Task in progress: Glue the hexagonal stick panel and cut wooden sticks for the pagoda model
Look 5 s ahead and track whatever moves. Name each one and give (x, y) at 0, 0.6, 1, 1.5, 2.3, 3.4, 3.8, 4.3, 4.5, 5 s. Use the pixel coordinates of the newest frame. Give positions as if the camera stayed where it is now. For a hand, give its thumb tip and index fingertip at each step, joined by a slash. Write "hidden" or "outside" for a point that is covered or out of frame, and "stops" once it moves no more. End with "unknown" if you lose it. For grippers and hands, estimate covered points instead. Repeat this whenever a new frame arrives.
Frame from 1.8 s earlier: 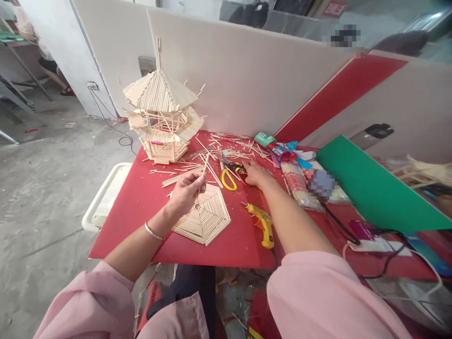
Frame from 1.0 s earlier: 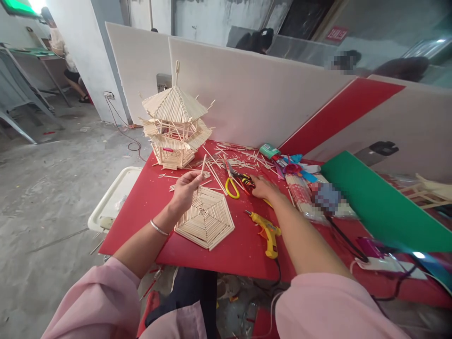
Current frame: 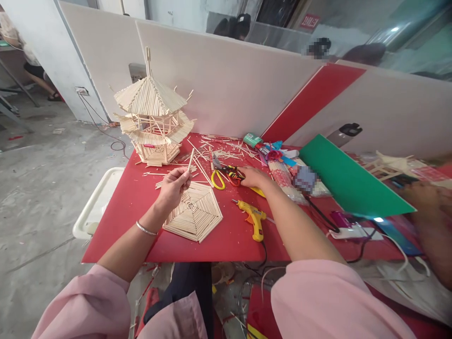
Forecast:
thin wooden stick: (190, 162) (193, 163) (192, 165) (168, 154) (162, 154) (169, 156) (161, 157) (144, 160) (163, 161) (158, 163)
left hand: (191, 171)/(189, 174) (193, 173)/(191, 175) (191, 172)/(190, 173) (165, 158)/(162, 156) (158, 156)/(159, 155) (168, 163)/(170, 164) (158, 160)/(161, 160) (154, 158)/(156, 157) (164, 163)/(167, 162) (162, 162)/(159, 154)
right hand: (238, 182)/(235, 169) (214, 176)/(212, 168) (196, 158)/(195, 155) (178, 157)/(177, 152) (168, 153)/(166, 149) (167, 144)/(168, 145) (166, 158)/(160, 153) (184, 174)/(179, 172) (174, 173)/(169, 163) (175, 166)/(167, 162)

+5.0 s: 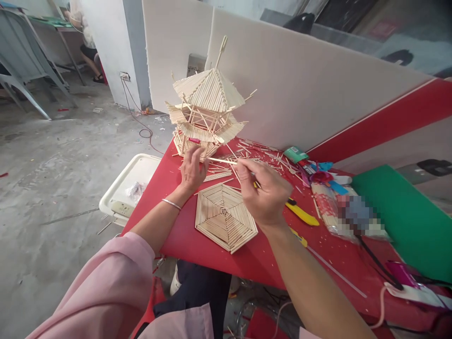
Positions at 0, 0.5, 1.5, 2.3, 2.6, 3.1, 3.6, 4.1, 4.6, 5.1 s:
thin wooden stick: (220, 161) (208, 127) (205, 131) hidden hidden hidden (202, 135) (204, 138) (202, 139) hidden
left hand: (205, 159)/(205, 150) (198, 151)/(199, 148) (196, 146)/(200, 147) (193, 145)/(196, 144) unknown
right hand: (241, 169)/(233, 162) (224, 134)/(218, 130) (216, 130)/(213, 124) (254, 177)/(248, 171) (258, 186)/(253, 180) (269, 206)/(265, 200) (275, 211)/(273, 206) (274, 210)/(271, 206) (236, 233)/(234, 226) (236, 230)/(234, 222)

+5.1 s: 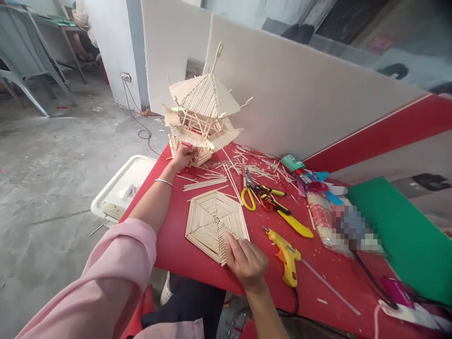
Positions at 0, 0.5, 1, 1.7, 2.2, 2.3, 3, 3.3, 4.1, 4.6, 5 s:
right hand: (228, 239)/(226, 232) (219, 226)/(215, 217) (221, 237)/(217, 228) (229, 240)/(226, 231) (231, 239)/(227, 228) stops

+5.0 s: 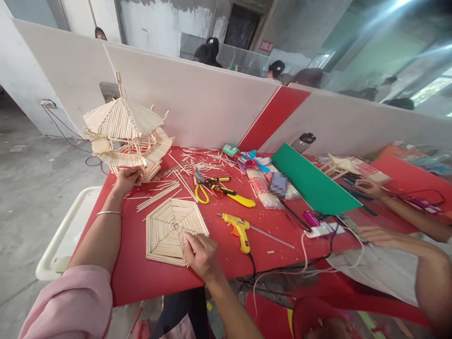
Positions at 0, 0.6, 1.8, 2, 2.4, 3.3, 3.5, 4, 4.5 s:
small black and yellow pliers: (213, 181) (213, 181) (213, 181) (213, 181) (213, 181) (213, 181) (213, 181) (213, 181) (203, 180)
pink ribbon flower: (251, 165) (251, 165) (251, 165) (251, 165) (251, 165) (258, 150) (258, 150) (260, 158) (260, 158)
right hand: (187, 238)/(183, 233) (187, 238)/(184, 234) (189, 235)/(185, 231) (189, 236)/(186, 231) (194, 237)/(189, 235) (256, 152)/(256, 155) (258, 150)/(259, 151) (226, 162)/(223, 159) (198, 170)/(187, 169)

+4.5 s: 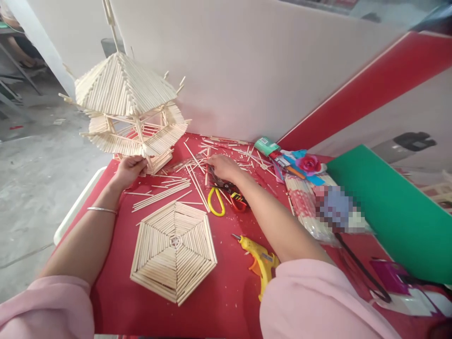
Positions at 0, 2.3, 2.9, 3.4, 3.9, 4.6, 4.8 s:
right hand: (215, 167)/(202, 163) (300, 162)/(296, 156) (264, 169)/(263, 168) (166, 233)/(169, 236) (163, 267)/(162, 267) (139, 298)/(127, 281) (140, 290)/(132, 274)

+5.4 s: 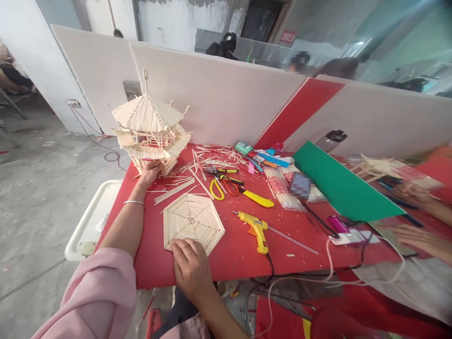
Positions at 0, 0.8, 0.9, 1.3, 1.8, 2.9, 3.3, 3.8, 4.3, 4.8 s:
thin wooden stick: hidden hidden hidden hidden hidden (198, 188) (209, 188) (206, 182) (202, 182) (206, 184)
small black and yellow pliers: (220, 171) (220, 171) (220, 171) (220, 171) (220, 171) (220, 171) (220, 171) (221, 174) (231, 179) (219, 195)
left hand: (164, 165)/(162, 168) (162, 157)/(160, 161) (163, 157)/(159, 160) (164, 159)/(159, 159) (161, 158)/(156, 157) (195, 205)/(194, 194) (207, 206)/(205, 197) (204, 200)/(202, 195) (201, 198)/(199, 191) (204, 200)/(201, 196)
right hand: (177, 255)/(168, 244) (177, 256)/(167, 244) (177, 256)/(168, 244) (178, 255)/(168, 244) (177, 255)/(168, 245) (219, 238)/(210, 231) (246, 193)/(241, 179) (232, 183)/(225, 169) (242, 190)/(239, 180) (232, 207)/(224, 188)

